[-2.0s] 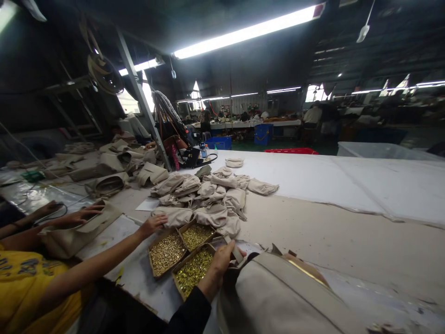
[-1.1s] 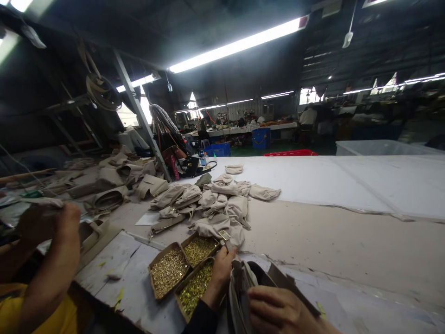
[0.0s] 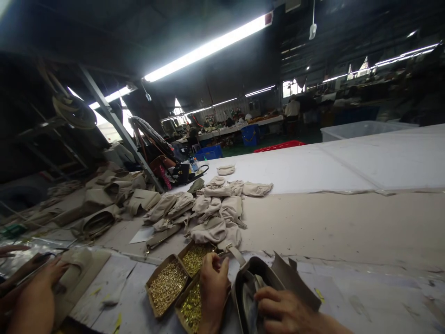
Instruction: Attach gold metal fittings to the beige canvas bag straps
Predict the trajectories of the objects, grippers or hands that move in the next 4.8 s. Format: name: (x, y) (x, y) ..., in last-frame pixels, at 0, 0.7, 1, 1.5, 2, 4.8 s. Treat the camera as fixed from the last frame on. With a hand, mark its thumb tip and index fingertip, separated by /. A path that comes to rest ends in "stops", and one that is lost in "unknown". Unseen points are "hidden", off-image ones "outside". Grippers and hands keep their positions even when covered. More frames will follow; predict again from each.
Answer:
beige canvas bag: (268, 297) (274, 307) (275, 310) (278, 317) (273, 298) (267, 302)
left hand: (229, 256)/(222, 265) (252, 286)/(251, 277) (255, 287)/(262, 292) (252, 283)/(257, 294) (253, 298)/(259, 302) (255, 290)/(261, 298)
right hand: outside outside outside (273, 331)/outside (279, 295)/(277, 297) (237, 253)/(241, 253)

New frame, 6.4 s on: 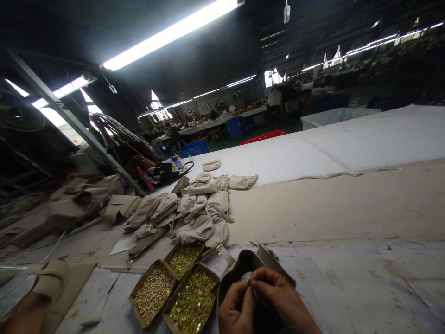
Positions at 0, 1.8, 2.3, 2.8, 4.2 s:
beige canvas bag: (254, 289) hidden hidden (254, 294) (255, 304)
left hand: (253, 287)/(254, 289) (195, 281)/(193, 276) (172, 302)/(168, 321) (245, 272)/(243, 283) (235, 268)/(235, 278)

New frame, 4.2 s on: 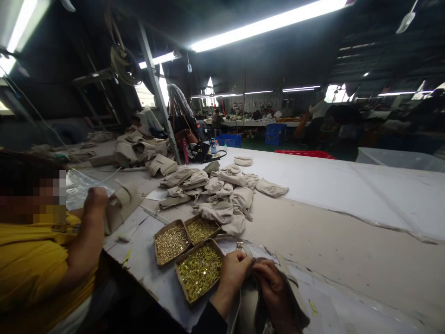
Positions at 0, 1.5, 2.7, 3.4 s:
beige canvas bag: (263, 299) (271, 303) (267, 301) (265, 291)
left hand: (250, 258)/(247, 266) (256, 264)/(257, 269) (255, 261)/(253, 268) (258, 256)/(250, 266)
right hand: (255, 272)/(252, 272) (260, 275)/(261, 275) stops

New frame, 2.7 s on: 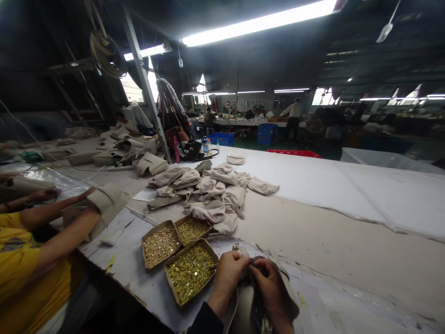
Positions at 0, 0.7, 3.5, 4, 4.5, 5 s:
beige canvas bag: (259, 299) (257, 288) hidden hidden hidden (280, 294)
right hand: (251, 265)/(254, 270) (250, 263)/(253, 271) (170, 258)/(173, 256) (168, 254)/(166, 257) (208, 228)/(206, 229) (267, 279)/(266, 279)

